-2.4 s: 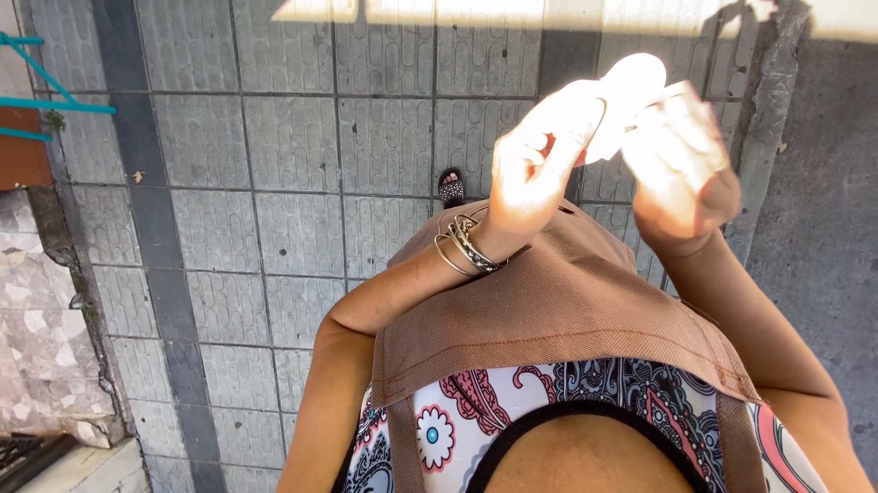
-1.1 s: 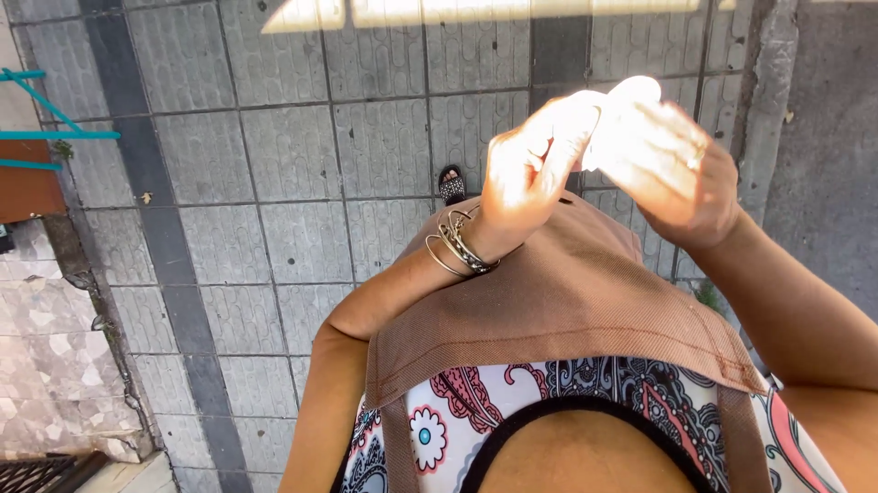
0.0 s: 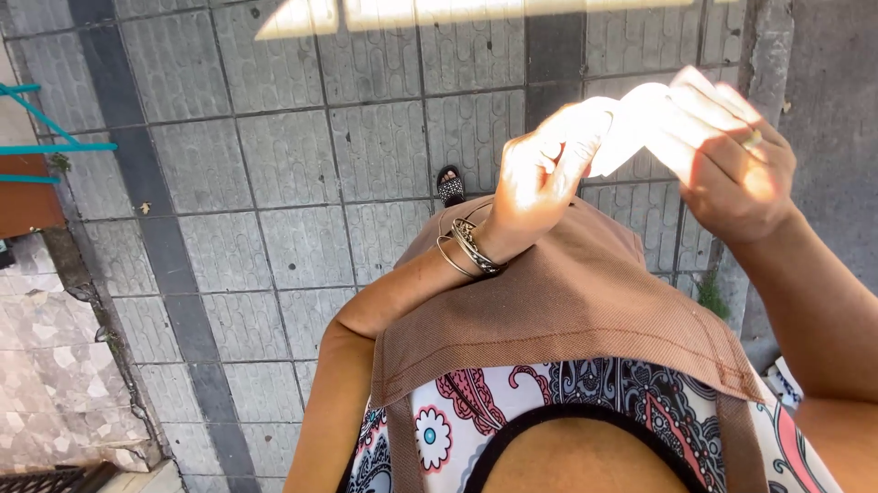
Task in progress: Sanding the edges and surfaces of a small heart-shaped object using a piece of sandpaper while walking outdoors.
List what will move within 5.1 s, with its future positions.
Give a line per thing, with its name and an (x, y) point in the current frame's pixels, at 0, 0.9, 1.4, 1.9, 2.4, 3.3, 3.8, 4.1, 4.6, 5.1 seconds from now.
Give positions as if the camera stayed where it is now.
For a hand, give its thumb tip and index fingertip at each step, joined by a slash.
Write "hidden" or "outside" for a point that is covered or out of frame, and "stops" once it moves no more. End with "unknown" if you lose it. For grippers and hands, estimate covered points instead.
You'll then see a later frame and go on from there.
small white heart shape: (620, 129) (641, 140) (649, 132) (663, 127) (670, 118) (662, 144) (670, 141) (668, 146) (669, 153) (669, 145)
piece of sandpaper: (682, 93) (703, 109) (671, 158) (846, 101) (722, 133) (716, 106) (747, 104) (798, 97) (765, 137) (736, 146)
left hand: (594, 130)/(608, 116) (607, 137)/(627, 117) (616, 140)/(632, 110) (630, 128)/(653, 110) (667, 153)/(655, 108) (656, 170)/(669, 147) (648, 177)/(661, 139) (645, 176)/(655, 137) (645, 169)/(648, 144) (645, 163)/(645, 140)
right hand: (668, 124)/(651, 136) (681, 142)/(692, 145) (657, 187)/(645, 183) (813, 137)/(797, 123) (723, 187)/(694, 164) (719, 174)/(690, 177) (721, 153)/(699, 162) (780, 139)/(782, 146) (771, 171)/(761, 148) (743, 162)/(726, 159)

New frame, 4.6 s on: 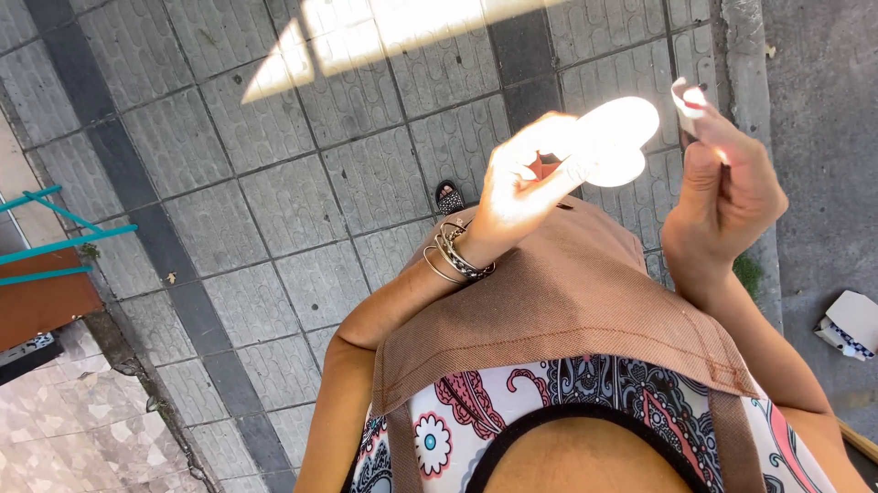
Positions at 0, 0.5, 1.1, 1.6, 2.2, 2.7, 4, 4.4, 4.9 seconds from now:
small white heart shape: (608, 141) (602, 135) (605, 143) (611, 158) (591, 136) (602, 127) (602, 132) stops
piece of sandpaper: (689, 110) (665, 122) (672, 127) (640, 129) (654, 117) (662, 115) (692, 108) (713, 59) (658, 127)
left hand: (589, 160)/(587, 137) (585, 156)/(580, 134) (590, 159)/(581, 128) (600, 167)/(598, 147) (570, 147)/(564, 126) (579, 134)/(587, 108) (582, 173)/(582, 120) (571, 150)/(589, 126) (578, 154)/(593, 118)
right hand: (702, 140)/(689, 120) (675, 137)/(661, 136) (693, 134)/(680, 124) (671, 143)/(640, 143) (658, 122)/(646, 112) (676, 148)/(661, 145) (660, 112)/(701, 115) (666, 125)/(732, 67) (639, 174)/(646, 119)

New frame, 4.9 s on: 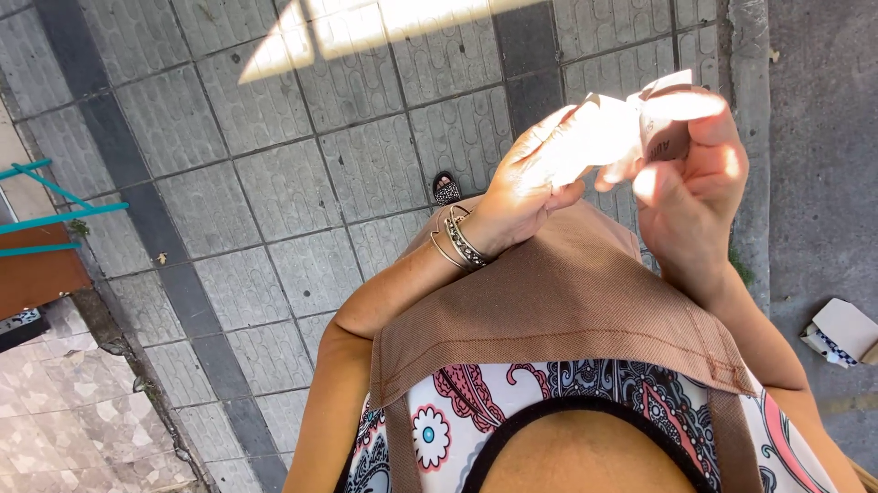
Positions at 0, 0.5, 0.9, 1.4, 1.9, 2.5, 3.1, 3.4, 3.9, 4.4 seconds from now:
small white heart shape: (601, 130) (602, 127) (624, 144) (609, 150) (616, 135) (598, 127) (580, 130) (579, 124) (571, 95) (580, 91)
piece of sandpaper: (663, 120) (672, 115) (666, 128) (640, 142) (660, 116) (645, 134) (627, 77) (662, 60) (608, 108) (604, 66)
left hand: (580, 146)/(598, 110) (573, 131)/(580, 115) (616, 162)/(609, 147) (614, 159)/(612, 151) (601, 151)/(606, 137) (581, 146)/(581, 133) (572, 152)/(574, 134) (562, 144)/(576, 126) (556, 130)/(554, 104) (575, 139)/(568, 102)
right hand: (641, 167)/(651, 112) (679, 139)/(683, 124) (678, 133)/(657, 106) (664, 164)/(637, 132) (682, 125)/(662, 109) (654, 155)/(639, 128) (559, 109)/(644, 24) (617, 88)/outside (617, 101)/(605, 85) (608, 109)/(590, 96)

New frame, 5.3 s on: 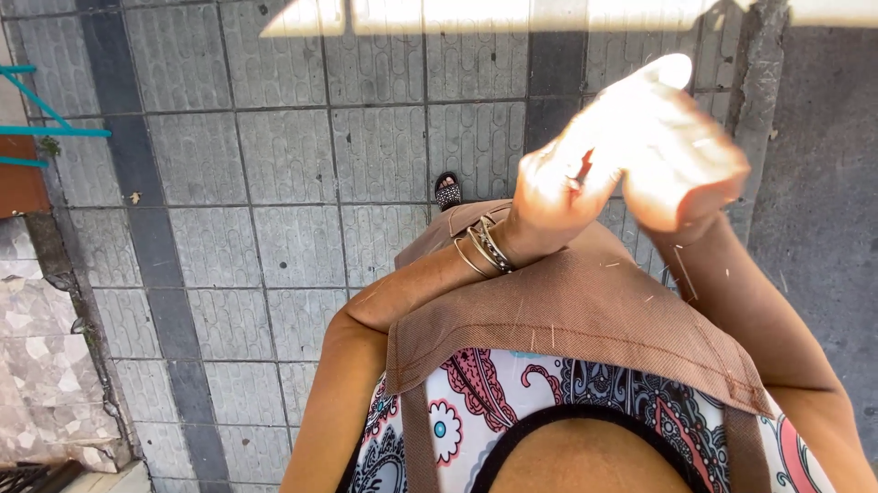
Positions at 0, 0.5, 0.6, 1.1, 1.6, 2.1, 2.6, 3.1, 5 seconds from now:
small white heart shape: (639, 96) (592, 108) (573, 102) (573, 119) (534, 98) (561, 87) (544, 77) (557, 89) (558, 91)
piece of sandpaper: (658, 110) (723, 4) outside (657, 82) (657, 76) (657, 79) (675, 78) (653, 52) (618, 80)
left hand: (614, 155)/(610, 115) (576, 148)/(567, 105) (563, 146)/(556, 105) (552, 147)/(550, 116) (531, 127)/(502, 99) (540, 129)/(526, 95) (538, 118)/(509, 66) (525, 119)/(524, 116) (528, 118)/(539, 106)
right hand: (676, 186)/(646, 110) (728, 43)/(712, 45) (762, 17)/outside (665, 82)/(678, 65) (656, 77)/(670, 66) (650, 74)/(671, 76) (670, 93)/(681, 89) (654, 133)/(649, 69) (700, 139)/(651, 82)

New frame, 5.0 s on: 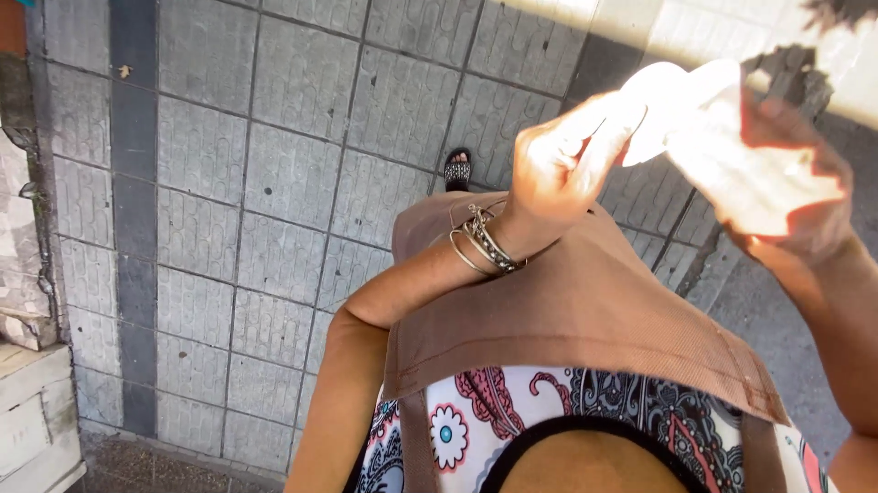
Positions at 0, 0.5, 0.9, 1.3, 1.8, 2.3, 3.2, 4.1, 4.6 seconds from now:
small white heart shape: (664, 104) (652, 113) (634, 111) (625, 104) (603, 98) (577, 86) (580, 97) (594, 92) (592, 92)
piece of sandpaper: (713, 112) (691, 130) (688, 106) (620, 154) (649, 97) (651, 75) (616, 71) (679, 71) (662, 68)
left hand: (622, 123)/(635, 114) (609, 124)/(620, 127) (597, 124)/(610, 110) (574, 119)/(589, 107) (567, 114)/(584, 114) (575, 111)/(557, 60) (588, 121)/(586, 75) (551, 117)/(569, 107) (552, 132)/(573, 126)
right hand: (775, 198)/(748, 125) (682, 158)/(658, 157) (703, 138)/(658, 139) (644, 192)/(617, 160) (652, 139)/(633, 138) (655, 97)/(654, 73) (617, 108)/(602, 110) (690, 96)/(690, 75) (671, 87)/(668, 94)

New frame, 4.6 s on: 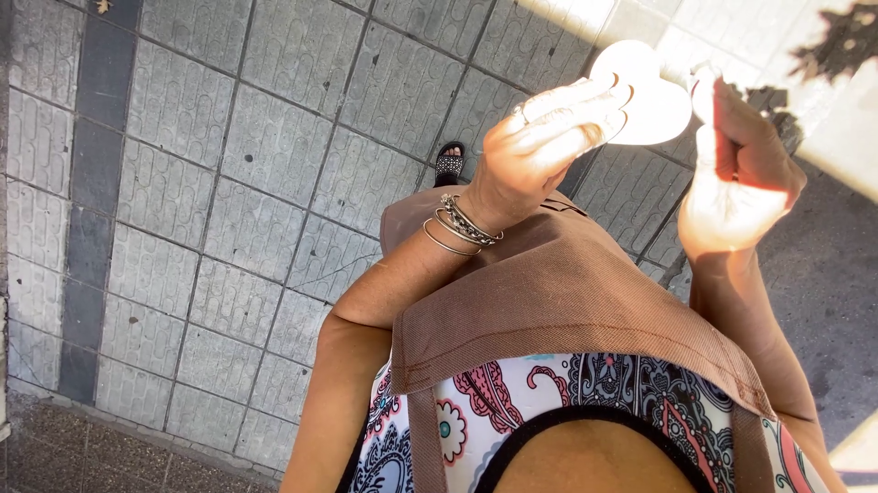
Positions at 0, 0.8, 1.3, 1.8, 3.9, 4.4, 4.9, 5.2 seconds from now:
small white heart shape: (637, 99) (633, 107) (630, 99) (617, 122) (626, 110) (615, 119) (593, 121) (595, 121)
piece of sandpaper: (702, 85) (701, 109) (678, 77) (670, 104) (657, 112) (664, 95) (613, 120) (609, 126)
left hand: (590, 132)/(608, 129) (618, 155)/(596, 77) (625, 135)/(616, 98) (611, 138)/(621, 116) (607, 138)/(609, 115) (586, 137)/(601, 119) stops
right hand: (708, 105)/(702, 112) (679, 114)/(687, 94) (681, 89)/(690, 87) (660, 99)/(694, 92) (660, 112)/(670, 105) (670, 97)/(680, 88) (615, 143)/(599, 133) (619, 155)/(596, 139)

